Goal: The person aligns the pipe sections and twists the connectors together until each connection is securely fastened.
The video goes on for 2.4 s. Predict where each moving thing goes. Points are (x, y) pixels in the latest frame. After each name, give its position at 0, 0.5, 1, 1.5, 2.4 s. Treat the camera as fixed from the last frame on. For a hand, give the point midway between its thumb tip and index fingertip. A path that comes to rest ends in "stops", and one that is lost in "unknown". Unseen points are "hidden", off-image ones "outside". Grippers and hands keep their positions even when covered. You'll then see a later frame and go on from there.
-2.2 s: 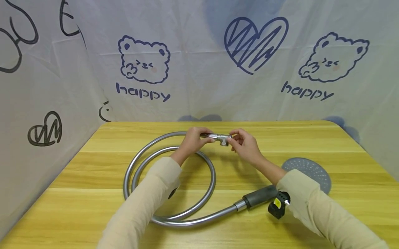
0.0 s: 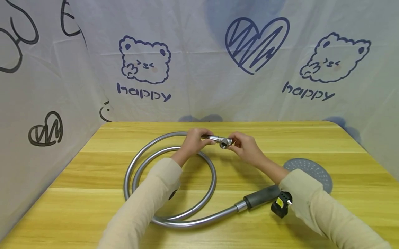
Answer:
chrome angle valve: (224, 142) (227, 143) (225, 149) (225, 151) (225, 154)
left hand: (213, 138) (214, 140) (213, 145) (213, 150) (213, 153)
right hand: (225, 143) (226, 145) (227, 150) (226, 152) (226, 154)

